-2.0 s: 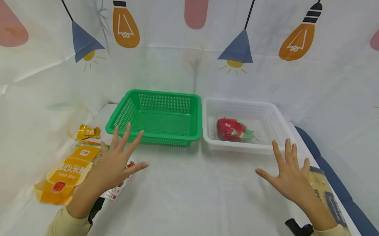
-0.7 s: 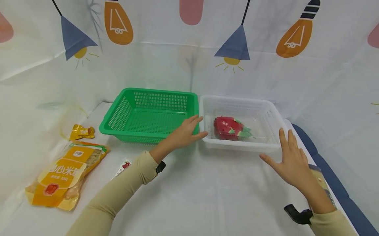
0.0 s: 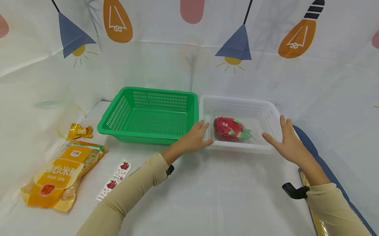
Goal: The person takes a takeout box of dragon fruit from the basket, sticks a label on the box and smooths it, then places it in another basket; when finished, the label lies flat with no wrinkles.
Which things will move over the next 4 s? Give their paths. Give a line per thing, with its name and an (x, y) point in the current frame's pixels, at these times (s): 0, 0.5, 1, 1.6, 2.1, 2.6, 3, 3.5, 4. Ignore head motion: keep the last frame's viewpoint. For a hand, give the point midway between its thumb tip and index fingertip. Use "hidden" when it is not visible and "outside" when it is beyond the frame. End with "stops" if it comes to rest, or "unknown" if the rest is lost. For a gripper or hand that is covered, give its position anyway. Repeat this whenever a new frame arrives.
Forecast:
clear takeout box of dragon fruit: (235, 129) (235, 129) (235, 129) (235, 129) (235, 128) (235, 128) (235, 128) (236, 127) (240, 123)
right hand: (277, 125) (271, 117) (267, 118) unknown

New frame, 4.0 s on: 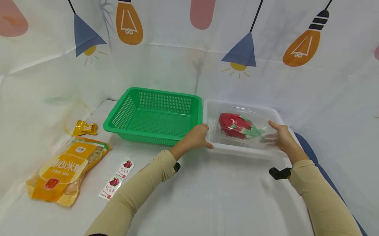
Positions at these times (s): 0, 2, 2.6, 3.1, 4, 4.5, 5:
clear takeout box of dragon fruit: (244, 126) (262, 186) (231, 196) (215, 197) stops
left hand: (213, 141) (212, 137) (212, 136) (212, 136) (212, 137) (201, 143) (133, 171)
right hand: (280, 122) (301, 188) (268, 195) (251, 196) (244, 197) unknown

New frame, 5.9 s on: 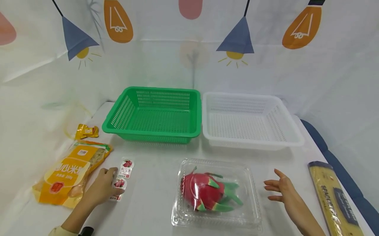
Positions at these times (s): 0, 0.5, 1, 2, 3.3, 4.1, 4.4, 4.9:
label backing strip: (122, 179) (130, 175) (162, 158) (199, 175) (192, 177) (192, 176) (189, 175) (185, 173)
dragon fruit label sticker: (118, 188) (124, 182) (153, 172) (189, 186) (187, 188) (187, 188) (186, 187) (181, 184)
left hand: (118, 183) (124, 178) (154, 171) (191, 190) (193, 190) (191, 188) (189, 187) (186, 184)
right hand: (280, 173) (278, 176) (270, 181) (227, 180) (210, 185) (211, 188) (207, 191) (207, 192)

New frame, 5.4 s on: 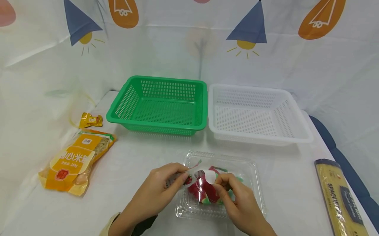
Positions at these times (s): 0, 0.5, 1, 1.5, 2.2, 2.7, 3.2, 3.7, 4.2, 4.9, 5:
label backing strip: (194, 176) (192, 177) (193, 177) (199, 178) (199, 178) (197, 182) (198, 181) (200, 175) (191, 169) (155, 165) (151, 167)
dragon fruit label sticker: (187, 181) (185, 180) (186, 182) (191, 187) (193, 188) (195, 189) (197, 186) (203, 193) (204, 179) (212, 175) (214, 175)
left hand: (191, 179) (189, 178) (191, 181) (194, 187) (198, 175) (202, 177) (202, 180) (200, 181) (187, 173) (149, 163) (144, 165)
right hand: (215, 190) (216, 189) (219, 186) (224, 173) (213, 176) (204, 185) (204, 186) (208, 186) (213, 188) (228, 189) (229, 188)

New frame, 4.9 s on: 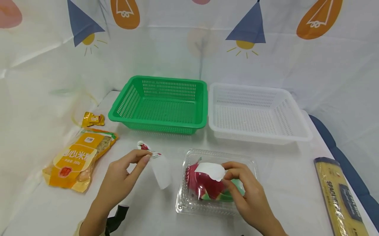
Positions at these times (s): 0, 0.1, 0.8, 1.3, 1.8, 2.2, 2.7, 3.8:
label backing strip: (156, 161) (152, 163) (134, 179) (123, 186) stops
dragon fruit label sticker: (211, 171) (213, 171) (222, 180) (231, 183) (230, 183) (225, 182) (224, 181) (222, 177)
left hand: (149, 160) (145, 161) (131, 175) (127, 183) (159, 175) (210, 210) (220, 214) (219, 214)
right hand: (226, 184) (227, 183) (236, 178) (237, 172) (234, 172) (230, 172) (228, 173) (222, 179)

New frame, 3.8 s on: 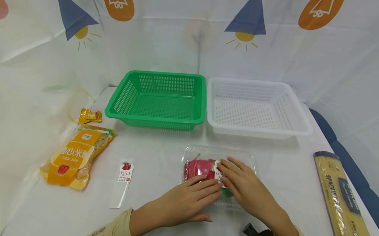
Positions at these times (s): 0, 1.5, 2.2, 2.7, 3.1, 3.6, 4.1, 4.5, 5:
left hand: (218, 211) (205, 202) (154, 140) (127, 115) (115, 108) (110, 103) (110, 101) unknown
right hand: (221, 175) (247, 160) (258, 164) (258, 166) (257, 168) (256, 170) (255, 170) stops

